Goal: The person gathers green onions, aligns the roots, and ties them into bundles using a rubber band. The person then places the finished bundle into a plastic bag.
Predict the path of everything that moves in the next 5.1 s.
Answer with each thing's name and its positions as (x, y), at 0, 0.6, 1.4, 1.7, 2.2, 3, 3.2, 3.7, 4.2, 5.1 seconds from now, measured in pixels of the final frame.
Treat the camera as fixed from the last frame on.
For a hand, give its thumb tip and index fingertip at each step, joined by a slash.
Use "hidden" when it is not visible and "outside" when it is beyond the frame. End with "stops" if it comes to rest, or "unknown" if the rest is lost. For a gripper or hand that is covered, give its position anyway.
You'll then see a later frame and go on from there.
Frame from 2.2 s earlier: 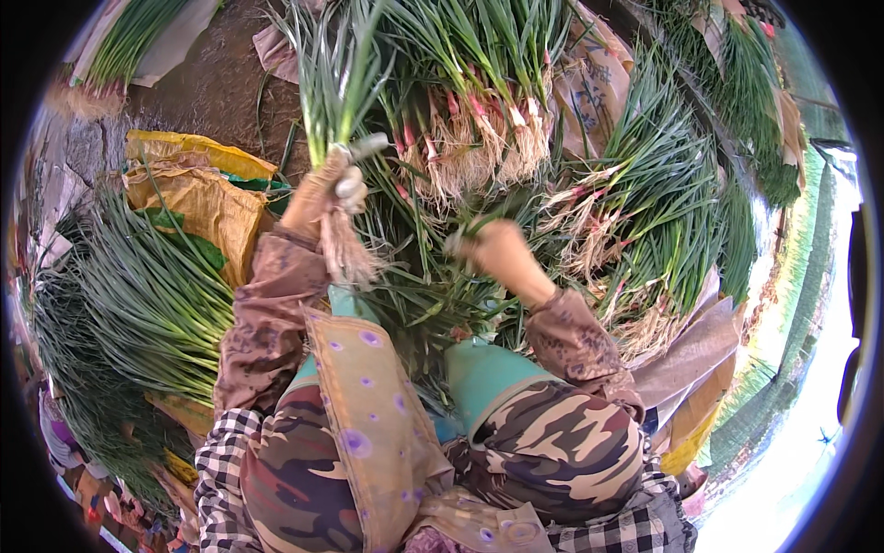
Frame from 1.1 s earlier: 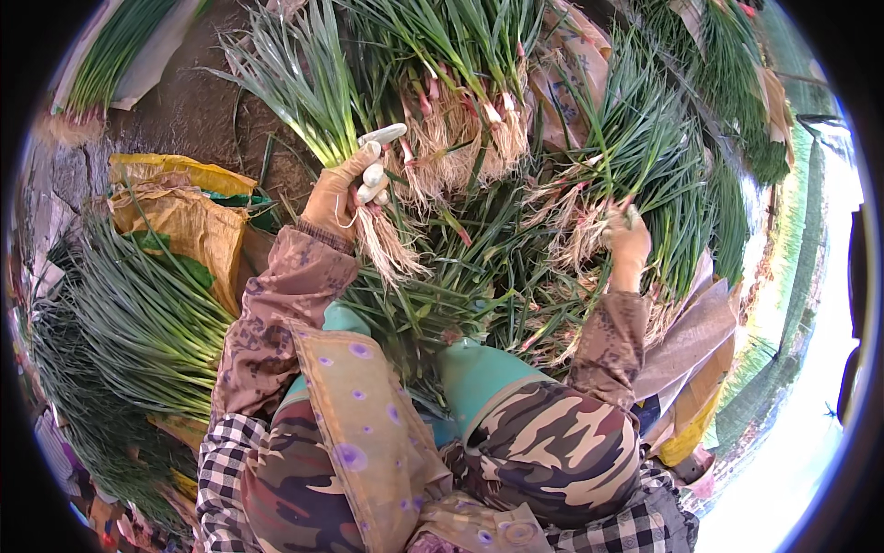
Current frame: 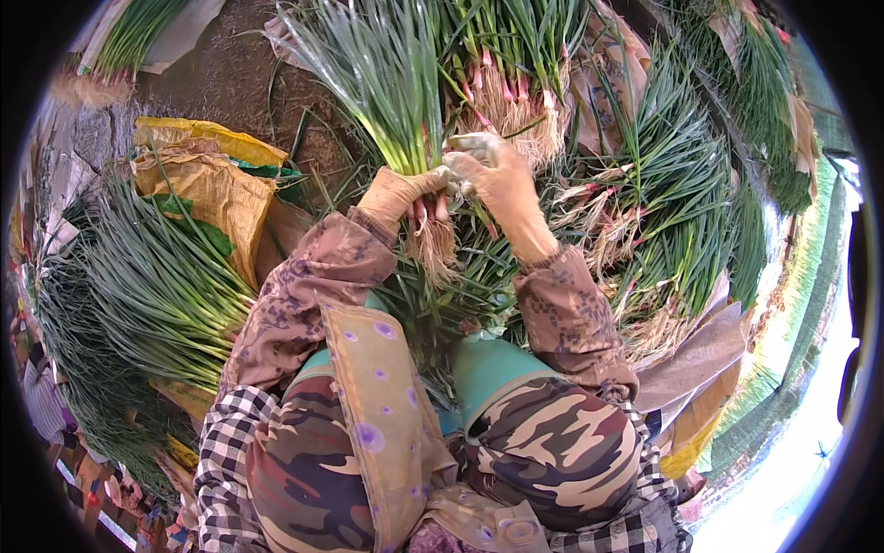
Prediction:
bunch of green onions: (407, 141) (367, 128) (385, 153) (383, 163) (394, 157) (420, 99) (425, 117) (429, 140) (328, 79) (397, 136)
single green onion: hidden hidden hidden hidden (507, 122) (505, 76) (470, 107) (473, 120) hidden hidden
left hand: (446, 170)/(446, 184) (397, 148)/(415, 144) (417, 185)/(420, 193) (417, 200)/(417, 202) (433, 202)/(439, 194) (457, 127)/(461, 134) (461, 149)/(463, 162) (461, 177)/(463, 193) (361, 107)/(375, 111) (432, 164)/(435, 180)
right hand: (456, 154)/(461, 148) (469, 201)/(476, 188) (436, 170)/(442, 139) (469, 183)/(476, 192) (514, 171)/(508, 167) (489, 164)/(489, 158) (463, 190)/(460, 175) (476, 146)/(470, 144) (474, 270)/(471, 253) (453, 171)/(447, 172)

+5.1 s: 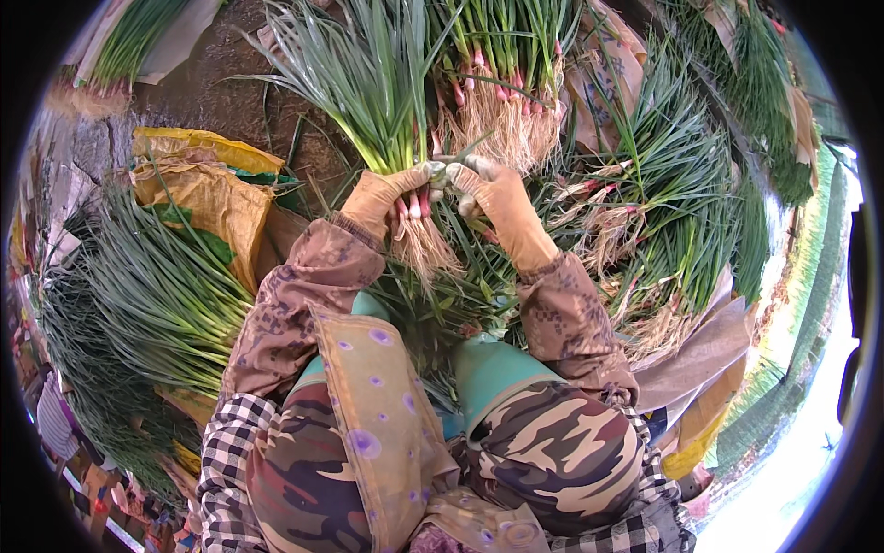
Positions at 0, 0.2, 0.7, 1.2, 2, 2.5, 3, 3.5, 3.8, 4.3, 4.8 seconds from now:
bunch of green onions: (391, 141) (397, 149) (386, 164) (398, 176) (254, 106) (316, 115) (248, 97) (324, 106) (372, 130) (375, 158) (367, 174)
handful of green onions: hidden hidden hidden hidden (475, 29) (575, 6) (566, 50) stops
single green onion: hidden hidden hidden hidden hidden hidden hidden (480, 57) (458, 90) (405, 139) hidden
left hand: (426, 167)/(431, 184) (431, 178)/(435, 176) (415, 194)/(430, 194) (426, 218)/(431, 208) (275, 112)/(311, 86) (336, 125)/(380, 109) (247, 111)/(315, 59) (359, 107)/(389, 96) (418, 147)/(430, 145) (408, 189)/(411, 192) (386, 210)/(411, 201)
right hand: (448, 175)/(443, 175) (436, 168)/(431, 171) (453, 203)/(453, 199) (430, 193)/(430, 195) (465, 127)/(485, 94) (647, 53)/(646, 59) (504, 177)/(507, 164) (482, 113)/(504, 109) (468, 154)/(478, 151) (419, 182)/(419, 163) (425, 201)/(421, 197)

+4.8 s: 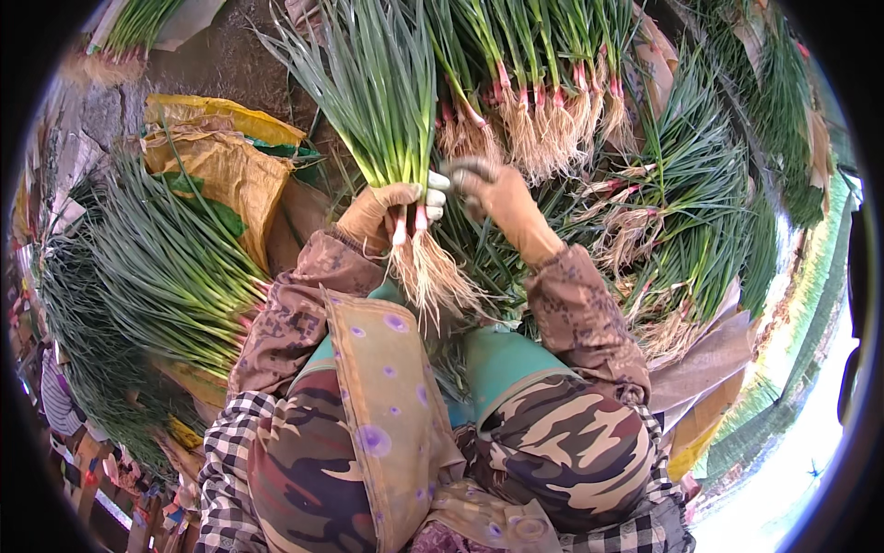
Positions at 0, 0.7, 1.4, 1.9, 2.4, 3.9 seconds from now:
bunch of green onions: (394, 152) (325, 120) (371, 136) (377, 151) (394, 155) (385, 143)
single green onion: hidden hidden hidden (450, 106) (427, 114) hidden
left hand: (411, 191)/(436, 183) (371, 135)/(382, 127) (406, 158)/(414, 158) (413, 178)/(417, 176) (428, 191)/(440, 188) (419, 170)/(423, 177)
right hand: (451, 185)/(446, 180) (453, 220)/(463, 203) (442, 179)/(437, 165) (471, 166)/(474, 167) (429, 135)/(436, 135) (440, 205)/(440, 200)

